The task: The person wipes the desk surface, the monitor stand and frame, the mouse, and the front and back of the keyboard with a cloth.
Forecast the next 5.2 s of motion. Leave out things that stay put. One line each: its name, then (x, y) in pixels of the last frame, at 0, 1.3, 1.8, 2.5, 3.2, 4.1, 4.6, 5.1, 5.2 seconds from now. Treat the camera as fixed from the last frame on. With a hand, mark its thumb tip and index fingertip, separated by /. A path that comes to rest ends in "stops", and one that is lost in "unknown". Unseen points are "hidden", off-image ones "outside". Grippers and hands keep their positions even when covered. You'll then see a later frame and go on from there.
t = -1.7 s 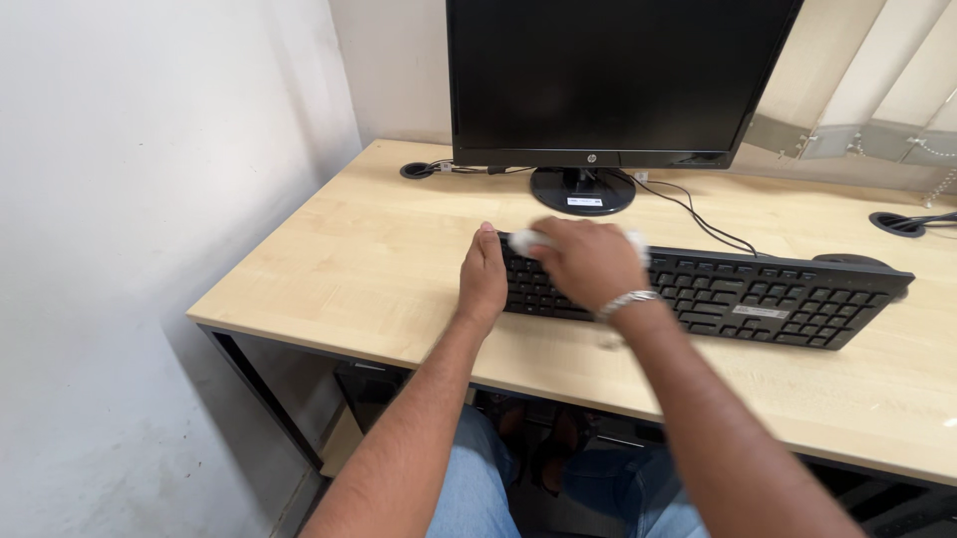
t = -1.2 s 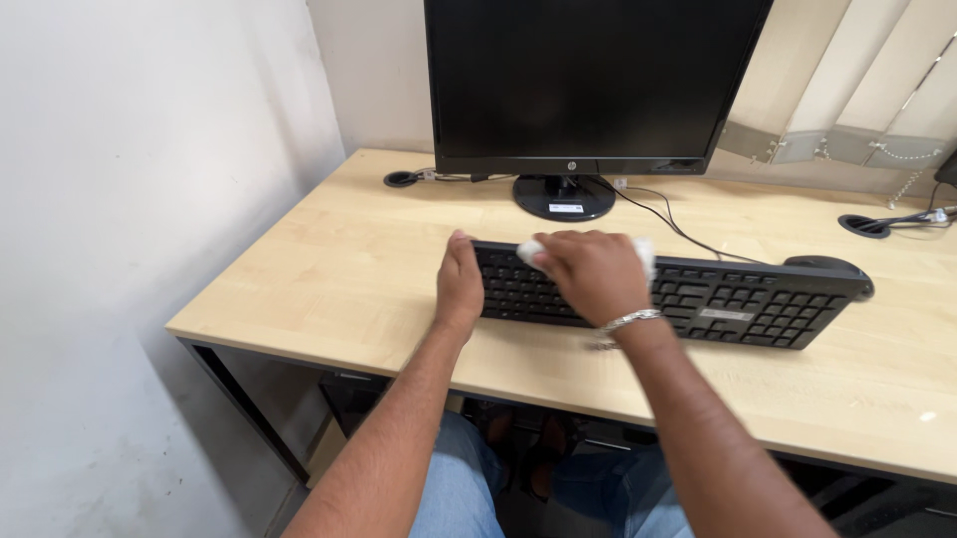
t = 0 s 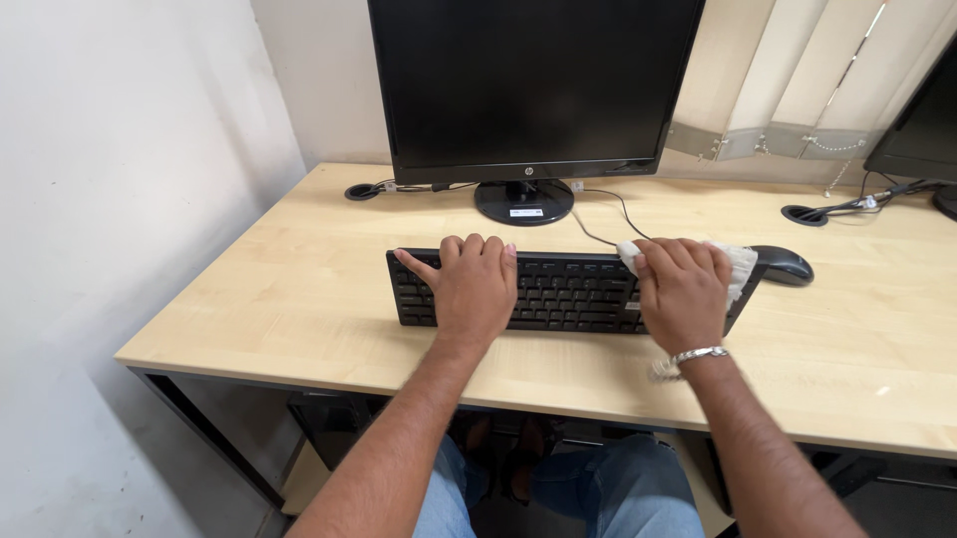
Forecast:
black keyboard: (570, 291) (580, 295) (585, 297) (598, 295) (602, 293) (568, 303) stops
white cloth: (703, 262) (507, 223) (418, 224) (424, 236) (422, 287) (436, 264) (504, 267) (510, 289) (481, 300)
left hand: (508, 247)/(499, 263) (503, 266)/(486, 202) (417, 257)/(391, 240) (394, 255)/(400, 238) (428, 300)/(421, 282) (414, 255)/(428, 254) (468, 278)/(473, 272) (469, 337)/(410, 281) (468, 341)/(407, 278)
right hand: (644, 261)/(643, 252) (527, 208)/(542, 181) (477, 291)/(503, 254) (432, 287)/(444, 249) (442, 283)/(446, 252) (465, 290)/(466, 267) (503, 272)/(510, 267) (489, 305)/(507, 280) (482, 307)/(502, 287)

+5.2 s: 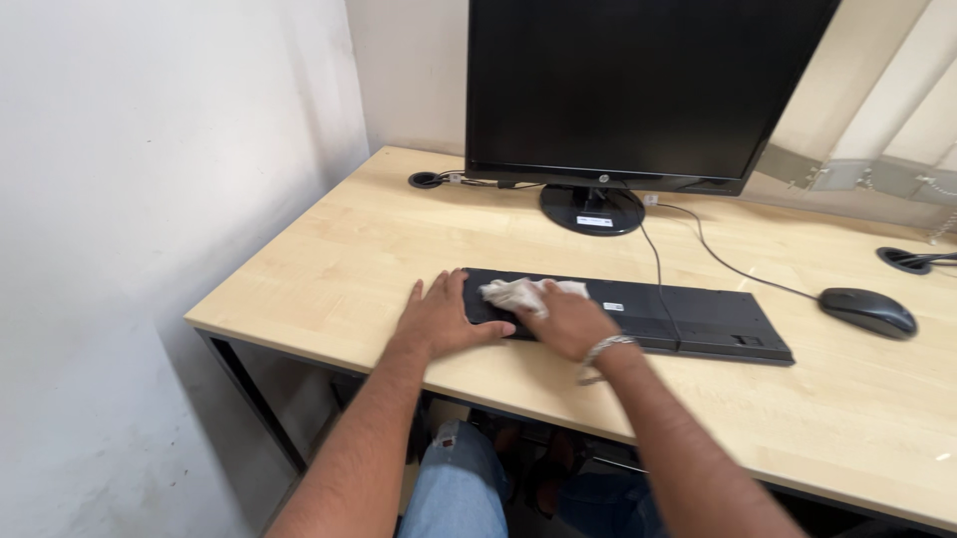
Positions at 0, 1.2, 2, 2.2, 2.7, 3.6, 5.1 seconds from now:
black keyboard: (625, 315) (649, 318) (642, 311) (643, 314) (637, 306) (638, 307) (625, 309)
white cloth: (528, 296) (519, 283) (534, 278) (613, 277) (590, 274) (509, 290) (659, 282)
left hand: (513, 336)/(457, 265) (529, 356)/(476, 276) (524, 349)/(471, 271) (524, 348)/(469, 270) (518, 339)/(467, 267) (516, 341)/(473, 269) (549, 351)/(499, 272)
right hand: (530, 303)/(550, 286) (488, 283)/(502, 270) (538, 298)/(533, 273) (589, 283)/(598, 273) (588, 288)/(593, 280) (496, 308)/(508, 295) (621, 285)/(638, 262)

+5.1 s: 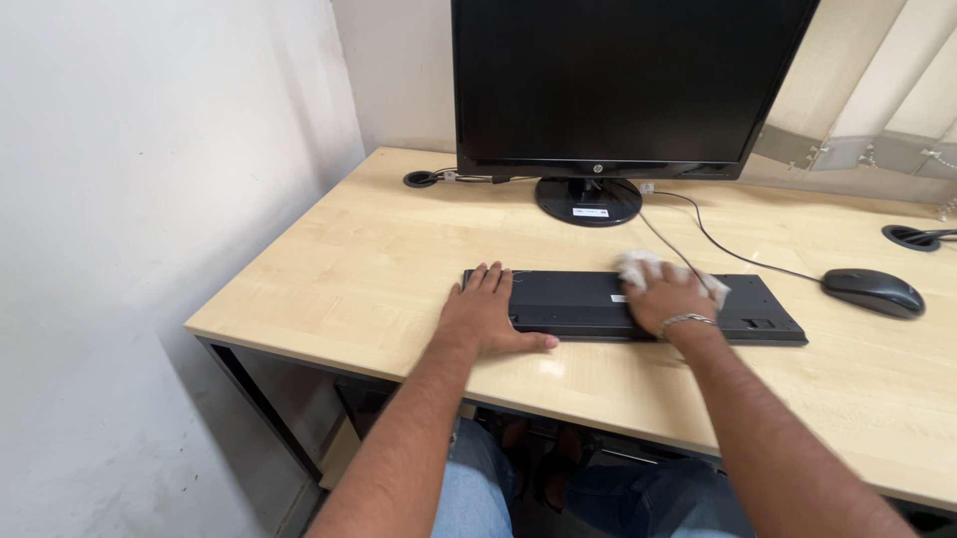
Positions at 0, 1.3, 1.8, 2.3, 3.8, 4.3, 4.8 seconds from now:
black keyboard: (631, 305) (628, 307) (628, 310) (620, 307) (615, 315) (617, 318) (616, 308)
white cloth: (665, 276) (550, 303) (571, 308) (694, 272) (690, 298) (698, 297) (732, 289)
left hand: (556, 349)/(504, 272) (545, 345)/(503, 270) (551, 344)/(505, 271) (547, 323)/(498, 271) (627, 333)/(588, 298) (645, 352)/(598, 281) (652, 344)/(598, 277)
right hand: (626, 282)/(643, 258) (545, 325)/(543, 290) (576, 336)/(577, 313) (717, 282)/(708, 263) (658, 309)/(667, 285) (685, 306)/(695, 293) (728, 308)/(738, 285)

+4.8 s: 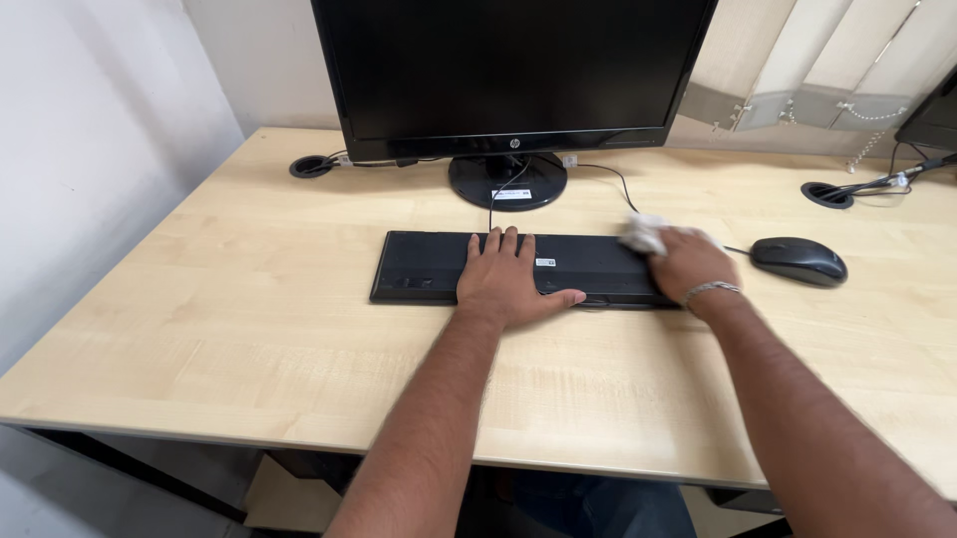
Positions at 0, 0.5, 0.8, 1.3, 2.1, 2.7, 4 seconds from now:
black keyboard: (547, 269) (552, 272) (549, 273) (552, 277) (551, 287) (543, 290) (532, 327)
white cloth: (658, 236) (621, 249) (677, 243) (628, 253) (646, 257) (593, 257) (543, 282)
left hand: (584, 301)/(527, 239) (581, 304)/(524, 237) (587, 301)/(525, 239) (581, 319)/(525, 244) (577, 322)/(511, 227) (563, 339)/(494, 226) (522, 304)/(503, 298)
right hand: (655, 256)/(663, 232) (600, 269)/(599, 244) (665, 263)/(674, 244) (616, 278)/(624, 253) (627, 279)/(633, 257) (604, 244)/(609, 263) (556, 274)/(563, 275)

